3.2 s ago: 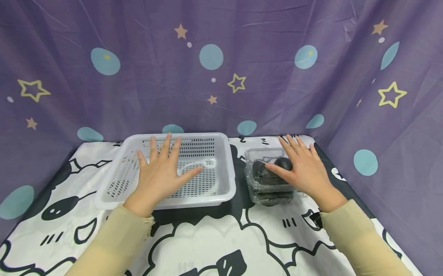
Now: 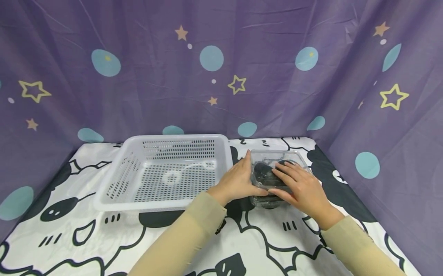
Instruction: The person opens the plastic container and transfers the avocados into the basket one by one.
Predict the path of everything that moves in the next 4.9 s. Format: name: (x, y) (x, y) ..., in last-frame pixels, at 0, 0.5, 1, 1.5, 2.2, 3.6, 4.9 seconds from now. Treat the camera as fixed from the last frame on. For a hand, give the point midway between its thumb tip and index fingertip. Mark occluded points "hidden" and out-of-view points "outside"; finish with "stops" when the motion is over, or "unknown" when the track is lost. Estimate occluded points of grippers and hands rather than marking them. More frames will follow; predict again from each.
right hand: (267, 181) (271, 181) (268, 182) (269, 183) (282, 186) (259, 183) (265, 182)

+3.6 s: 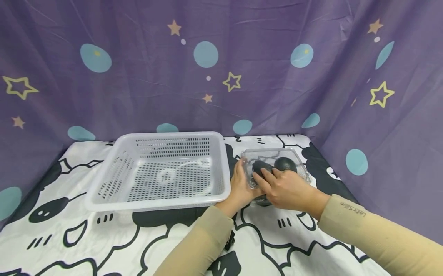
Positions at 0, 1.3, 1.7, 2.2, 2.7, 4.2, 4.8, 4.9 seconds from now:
right hand: (255, 182) (260, 181) (254, 180) (255, 171) (264, 173) (286, 172) (290, 157) (291, 153)

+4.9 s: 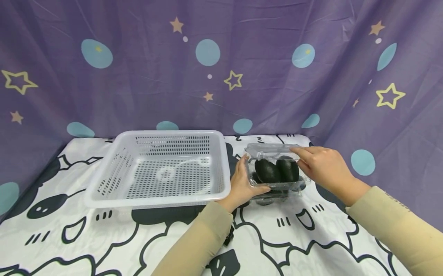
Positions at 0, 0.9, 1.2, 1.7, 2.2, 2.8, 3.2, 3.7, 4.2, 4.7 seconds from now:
clear plastic clamshell container: (276, 164) (277, 158) (277, 155) (276, 153) (274, 159) (274, 159) (274, 159) (272, 163) stops
right hand: (291, 153) (299, 125) (302, 122) (295, 132) (288, 143) (284, 148) (284, 148) (277, 150) (257, 161) (253, 166)

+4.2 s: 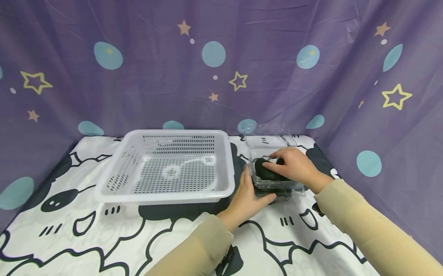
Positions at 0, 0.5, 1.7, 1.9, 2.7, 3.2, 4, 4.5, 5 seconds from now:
dark green avocado: (266, 169) (264, 169) (267, 159) (267, 155) (259, 149) (249, 149) (232, 151) (219, 152) (209, 146)
left hand: (254, 178) (256, 186) (210, 180) (193, 169) (128, 145) (111, 144) (108, 160) stops
right hand: (261, 161) (256, 166) (259, 154) (259, 150) (250, 143) (240, 142) (223, 146) (209, 146) (199, 139)

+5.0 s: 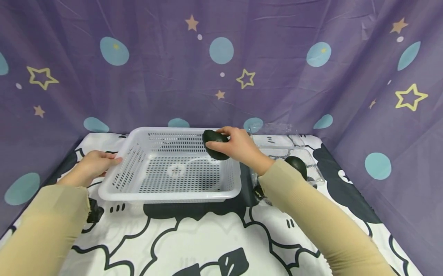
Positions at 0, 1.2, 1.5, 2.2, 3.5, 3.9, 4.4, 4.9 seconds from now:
dark green avocado: (216, 145) (194, 135) (194, 137) (197, 143) (201, 157) (202, 161) stops
right hand: (206, 138) (185, 130) (186, 132) (187, 138) (191, 153) (192, 157) stops

